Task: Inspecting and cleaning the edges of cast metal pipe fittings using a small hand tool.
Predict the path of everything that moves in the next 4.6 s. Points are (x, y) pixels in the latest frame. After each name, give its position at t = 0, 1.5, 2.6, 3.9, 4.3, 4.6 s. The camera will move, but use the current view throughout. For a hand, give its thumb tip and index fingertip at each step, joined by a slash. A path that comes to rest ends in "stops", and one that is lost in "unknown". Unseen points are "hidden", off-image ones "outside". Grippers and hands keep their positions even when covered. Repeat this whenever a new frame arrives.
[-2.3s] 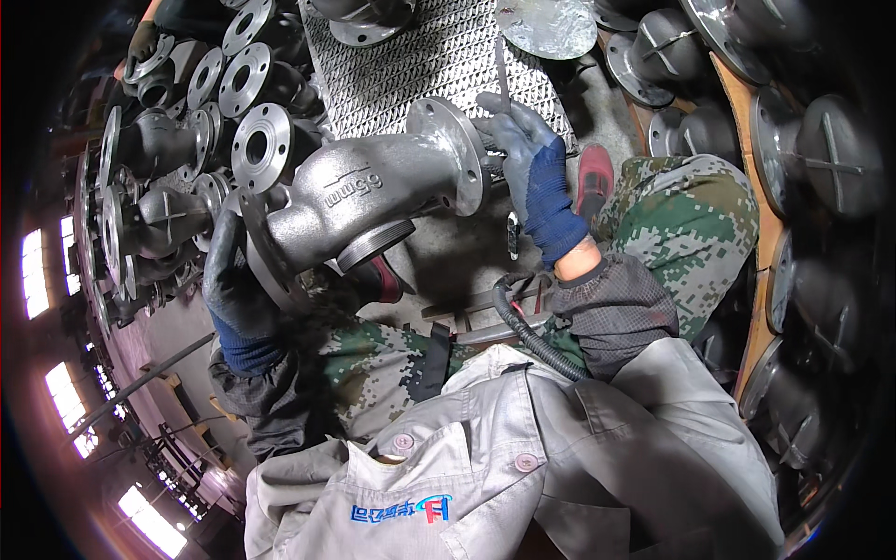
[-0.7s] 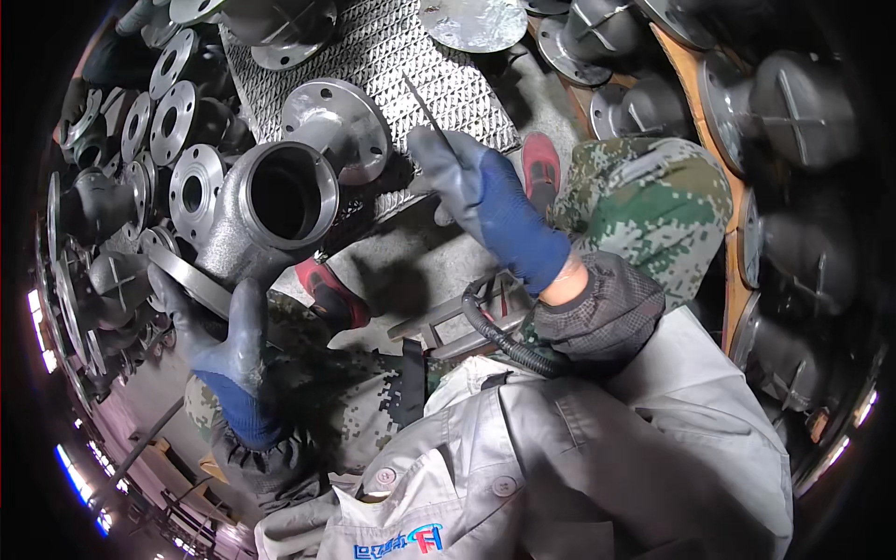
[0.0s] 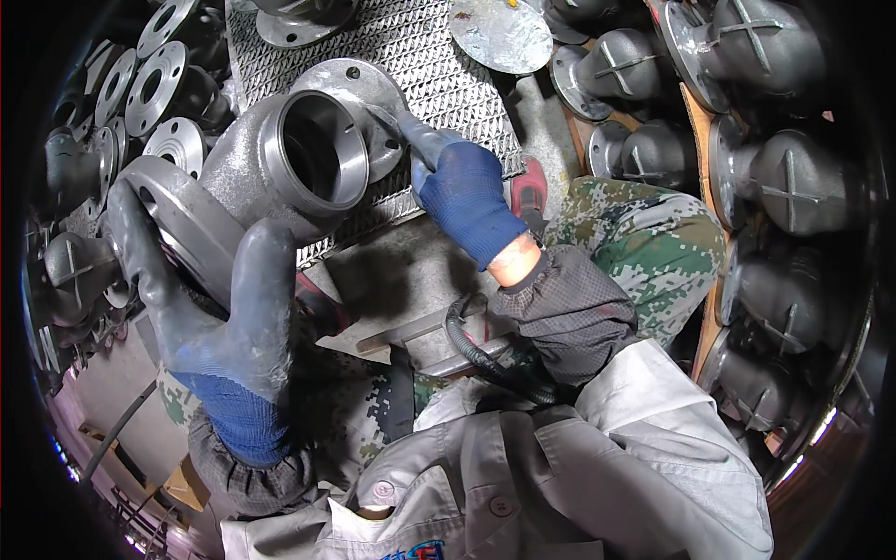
gray cast metal flanged pipe fitting: (266, 182) (278, 175) (281, 171) (250, 180) (246, 253) (291, 239)
thin metal scraper knife: (406, 133) (405, 156) (383, 131) (440, 72) hidden hidden
left hand: (222, 229)/(147, 179) (247, 236)/(211, 177) (241, 235)/(202, 173) (235, 239)/(200, 189) (146, 237)/(157, 199) (181, 267)/(198, 221)
right hand: (423, 159)/(404, 121) (393, 161)/(379, 132) (406, 162)/(393, 146) (418, 95)/(402, 55) (313, 217)/(275, 142) (378, 139)/(339, 86)

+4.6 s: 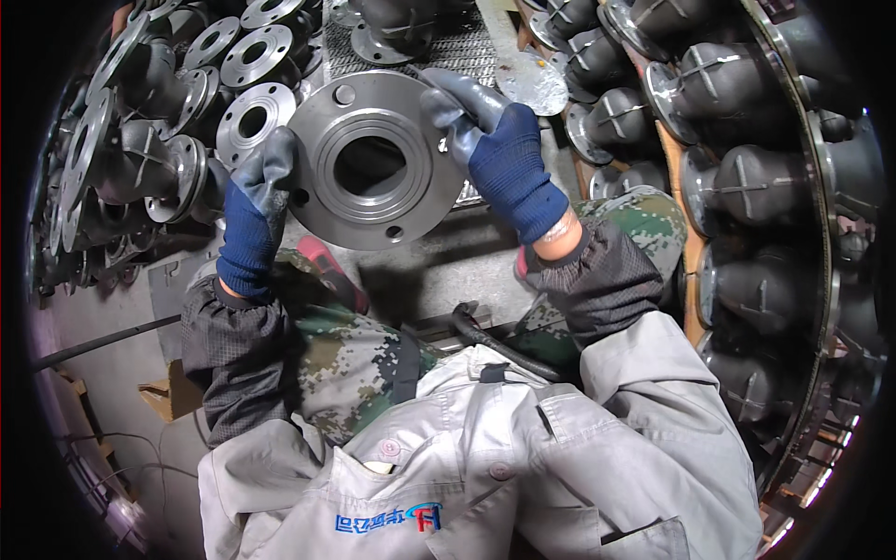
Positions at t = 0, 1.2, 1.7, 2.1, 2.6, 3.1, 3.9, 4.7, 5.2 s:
gray cast metal flanged pipe fitting: (372, 162) (489, 124) (379, 161) (342, 188) (448, 151) (864, 365) (837, 422) hidden hidden
thin metal scraper knife: hidden (591, 129) (472, 96) (639, 122) hidden hidden hidden (726, 407) (514, 109)
left hand: (281, 156)/(293, 144) (455, 64)/(447, 64) (291, 136)/(322, 130) (286, 172)/(314, 156) (408, 109)/(414, 80) unknown
right hand: (449, 109)/(434, 76) (569, 105)/(553, 111) (437, 95)/(431, 86) (394, 127)/(392, 87) (525, 117)/(515, 122) unknown

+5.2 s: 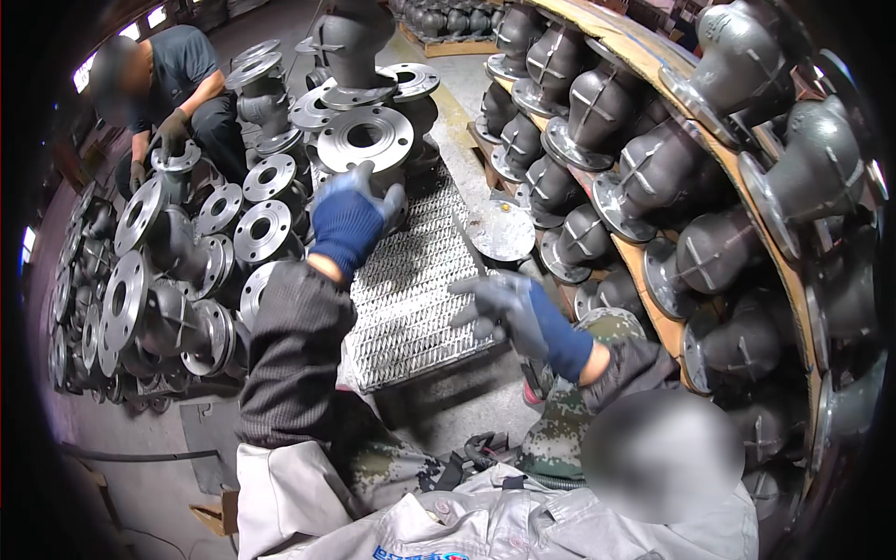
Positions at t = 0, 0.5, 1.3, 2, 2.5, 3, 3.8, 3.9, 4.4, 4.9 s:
gray cast metal flanged pipe fitting: (367, 168) (370, 185) (362, 298) (446, 301) (428, 309) (366, 328) (352, 346) (350, 344) (345, 342) (344, 339)
thin metal scraper knife: (486, 280) (506, 205) (451, 235) (500, 242) (492, 242) (397, 256) (454, 310) (451, 304) (443, 291) (437, 283)
left hand: (405, 189)/(379, 171) (370, 179)/(380, 142) (260, 282)/(283, 276) (399, 280)/(395, 261) (366, 309)/(362, 277) (293, 297)/(292, 283) (299, 383)/(259, 329) (292, 376)/(264, 335) (288, 387)/(281, 369) (283, 385)/(281, 371)
right hand: (490, 285)/(463, 290) (506, 206)/(480, 212) (440, 228)/(423, 242) (491, 249)/(486, 253) (478, 261)/(468, 246) (386, 265)/(384, 276) (449, 319)/(447, 316) (444, 313)/(440, 311) (435, 295)/(429, 299) (433, 269)/(419, 295)

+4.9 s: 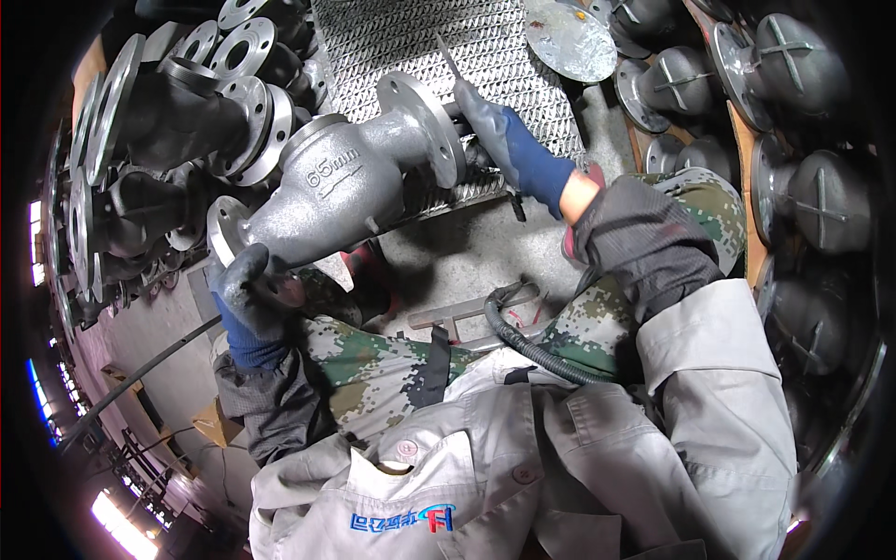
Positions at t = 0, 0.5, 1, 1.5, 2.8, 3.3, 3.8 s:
gray cast metal flanged pipe fitting: (336, 182) (396, 157) (417, 163) (410, 172) (421, 162) stops
thin metal scraper knife: (469, 101) (526, 81) (596, 93) (578, 88) (559, 63) (474, 155) (467, 154)
left hand: (260, 259)/(260, 238) (309, 213)/(317, 192) (319, 218)/(342, 205) (310, 223)/(343, 209) (346, 225)/(355, 217) (339, 213)/(328, 193) (342, 214)/(326, 192)
right hand: (464, 82)/(443, 116) (529, 71)/(508, 102) (601, 110)/(593, 85) (578, 104)/(572, 86) (579, 92)/(560, 56) (523, 184)/(480, 139) (517, 180)/(470, 141)

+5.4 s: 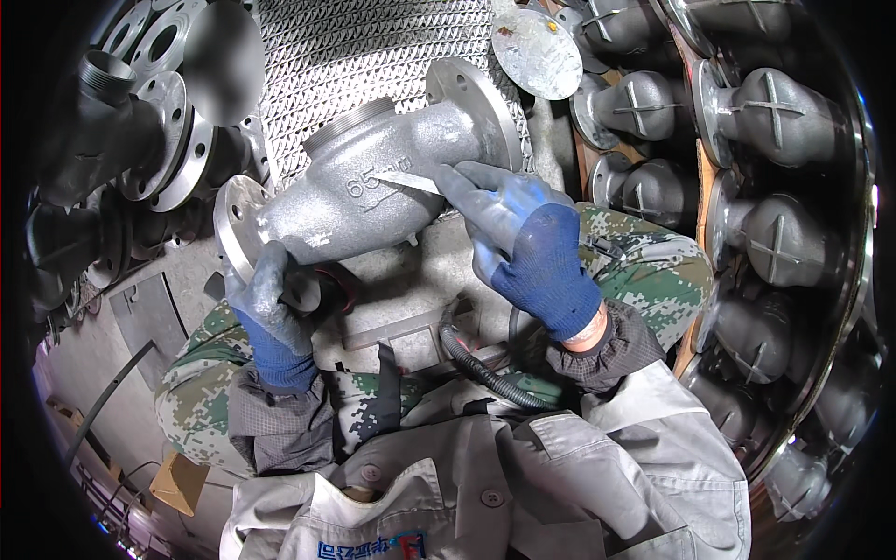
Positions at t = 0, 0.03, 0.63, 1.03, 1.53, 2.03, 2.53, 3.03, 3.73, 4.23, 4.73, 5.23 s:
thin metal scraper knife: (434, 186) (434, 186) (435, 185) (438, 186) (439, 190) (443, 186) (441, 186) (451, 164) (478, 70) stops
left hand: (300, 265)/(268, 233) (302, 264)/(268, 233) (279, 254)/(254, 218) (307, 259)/(265, 228) (278, 252)/(268, 224) (279, 249)/(256, 223) (294, 259)/(257, 228) (332, 270)/(268, 235) (409, 216)/(352, 153) (408, 224)/(363, 161) (417, 261)/(394, 199) (394, 238)/(374, 185)
right hand: (489, 216)/(440, 171) (488, 216)/(440, 171) (489, 214)/(443, 171) (490, 214)/(446, 172) (498, 221)/(448, 175) (507, 218)/(454, 172) (495, 210)/(447, 169) (496, 196)/(460, 148) (507, 125)/(502, 68) (504, 116)/(500, 66) stops

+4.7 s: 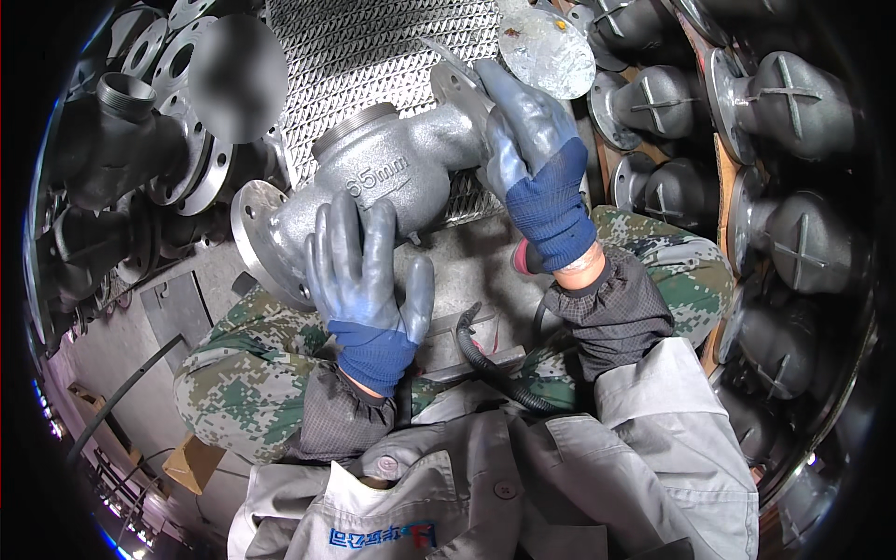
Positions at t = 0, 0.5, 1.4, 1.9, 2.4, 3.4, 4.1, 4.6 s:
gray cast metal flanged pipe fitting: (372, 178) (371, 179) (360, 197) (338, 242) (329, 213) (319, 244) (322, 215) (408, 230)
thin metal scraper knife: (468, 73) (468, 71) (507, 198) (487, 174) (485, 287) (488, 191) (509, 159) (490, 34)
left hand: (420, 262)/(393, 203) (395, 239)/(372, 190) (228, 261)/(249, 229) (189, 349)/(132, 290) (252, 298)/(198, 244) (180, 293)/(178, 244) (175, 272)/(159, 208) (294, 211)/(251, 102)
right hand: (502, 120)/(491, 66) (499, 118)/(493, 64) (499, 128)/(483, 118) (469, 127)/(443, 125) (473, 176)/(458, 171) (479, 143)/(455, 132) (510, 67)/(476, 55) (443, 58)/(392, 60)

